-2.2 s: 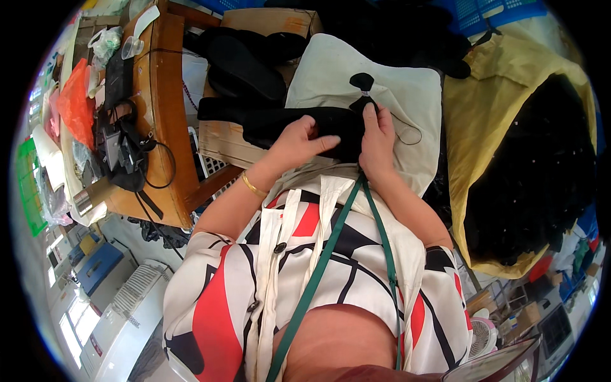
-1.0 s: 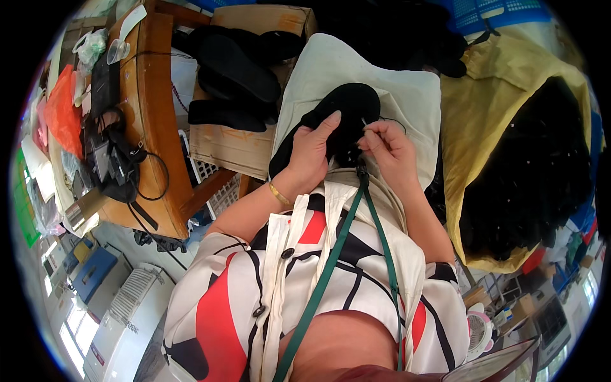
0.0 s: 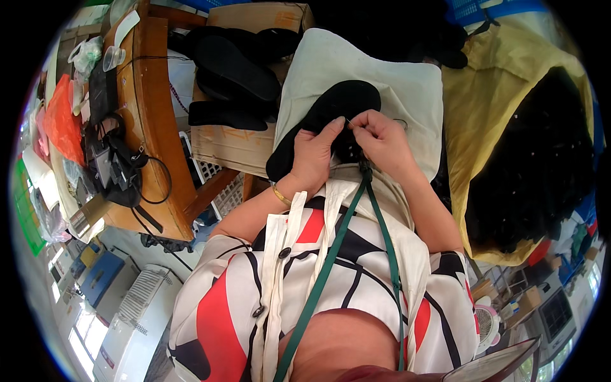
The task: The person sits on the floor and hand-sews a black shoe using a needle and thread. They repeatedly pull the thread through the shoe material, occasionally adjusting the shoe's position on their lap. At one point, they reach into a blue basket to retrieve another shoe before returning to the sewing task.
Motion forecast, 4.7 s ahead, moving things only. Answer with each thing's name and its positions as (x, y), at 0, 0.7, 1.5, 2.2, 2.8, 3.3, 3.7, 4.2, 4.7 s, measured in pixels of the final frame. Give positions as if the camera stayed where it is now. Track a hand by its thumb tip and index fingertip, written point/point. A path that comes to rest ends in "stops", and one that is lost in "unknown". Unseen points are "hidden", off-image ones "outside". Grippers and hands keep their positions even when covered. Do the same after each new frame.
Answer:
black fabric shoe: (325, 110) (323, 111) (326, 126) (371, 107) stops
needle with black thread: (348, 121) (347, 118) (377, 93) (501, 159) (493, 151) (371, 144) (370, 144) (372, 150) (373, 148)
black bow with silver center: hidden hidden hidden hidden (354, 142) (360, 141) (360, 141) (368, 149) (370, 146)
left hand: (340, 118)/(344, 111) (337, 115)/(338, 119) (356, 140)/(361, 135) (374, 138)/(380, 125) (359, 143)/(357, 138) (356, 136)/(363, 136) (355, 136)/(362, 136) (364, 146)/(365, 140) (369, 147)/(367, 142)
right hand: (357, 131)/(355, 128) (354, 131)/(355, 124) (374, 99)/(377, 97) (523, 162)/(520, 164) (504, 151)/(503, 150) (380, 156)/(376, 148) (380, 154)/(375, 147) (378, 156)/(375, 154) (376, 153)/(376, 155)

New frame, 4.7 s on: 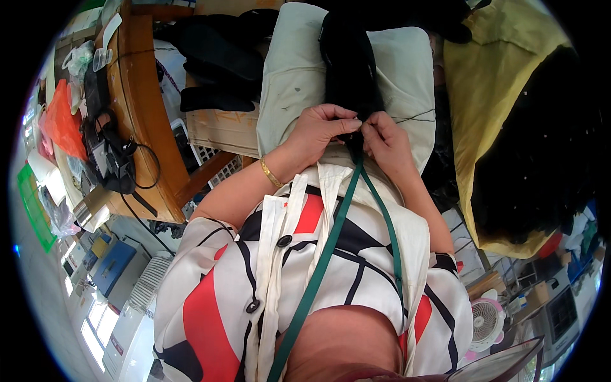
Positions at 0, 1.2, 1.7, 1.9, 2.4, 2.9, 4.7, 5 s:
black fabric shoe: (350, 73) (350, 73) (351, 80) (350, 82) stops
needle with black thread: (361, 122) (354, 117) (349, 108) (347, 112) (341, 125) (496, 160) (562, 176) (496, 131)
black bow with silver center: (356, 120) (358, 118) (350, 117) (341, 123) (336, 128) hidden hidden hidden
left hand: (354, 121)/(353, 116) (354, 122)/(355, 121) (347, 125)/(348, 117) (338, 129)/(340, 121) (337, 135)/(340, 127) (333, 145)/(339, 139) (323, 141)/(336, 134) (323, 142)/(335, 135)
right hand: (364, 128)/(365, 129) (362, 132)/(361, 109) (363, 111)/(361, 103) (359, 118)/(357, 110) (345, 125)/(350, 123) (531, 159)/(524, 160) (555, 178)/(553, 171) (489, 136)/(490, 128)

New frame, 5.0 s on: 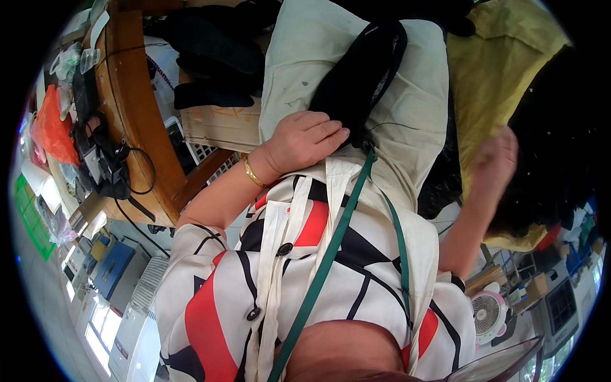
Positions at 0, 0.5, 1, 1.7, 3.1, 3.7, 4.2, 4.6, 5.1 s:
needle with black thread: (506, 130) (352, 127) (350, 126) (343, 114) (351, 116) (348, 129) (347, 128) (347, 127) (345, 121)
left hand: (331, 140)/(345, 133) (332, 143)/(344, 133) (333, 142)/(343, 133) (332, 143)/(344, 135) (335, 128)/(335, 118) (333, 129)/(335, 121) (335, 128)/(335, 121) (335, 134)/(334, 123) (333, 140)/(337, 128)
right hand: (499, 134)/(500, 126) (365, 138)/(360, 129) (364, 136)/(358, 126) (353, 116)/(353, 113) (364, 124)/(359, 119) (362, 142)/(358, 135) (359, 142)/(358, 137) (353, 136)/(357, 134) (350, 126)/(354, 121)

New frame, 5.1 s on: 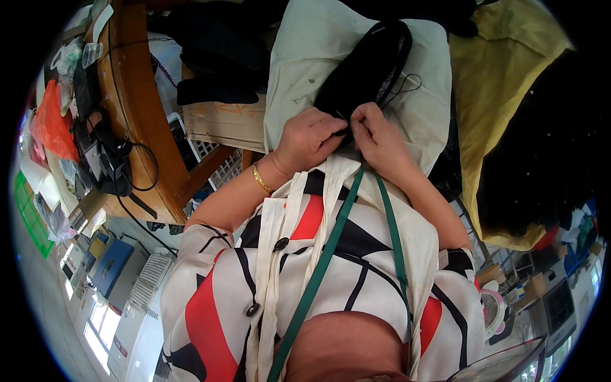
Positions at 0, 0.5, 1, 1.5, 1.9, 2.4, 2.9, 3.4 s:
needle with black thread: (349, 119) (333, 108) (442, 56) (451, 63) (419, 103) (353, 135) (354, 133) (506, 87)
left hand: (337, 138)/(342, 126) (336, 139)/(346, 131) (340, 133)/(347, 123) (338, 129)/(348, 121) (340, 133)/(345, 123) (340, 131)/(344, 122) (344, 133)/(349, 124) (347, 130)/(349, 123)
right hand: (355, 124)/(359, 119) (337, 108)/(342, 107) (455, 58)/(436, 58) (463, 67)/(447, 60) (419, 105)/(422, 94) (361, 139)/(363, 124) (359, 141)/(364, 130) (552, 116)/(532, 90)

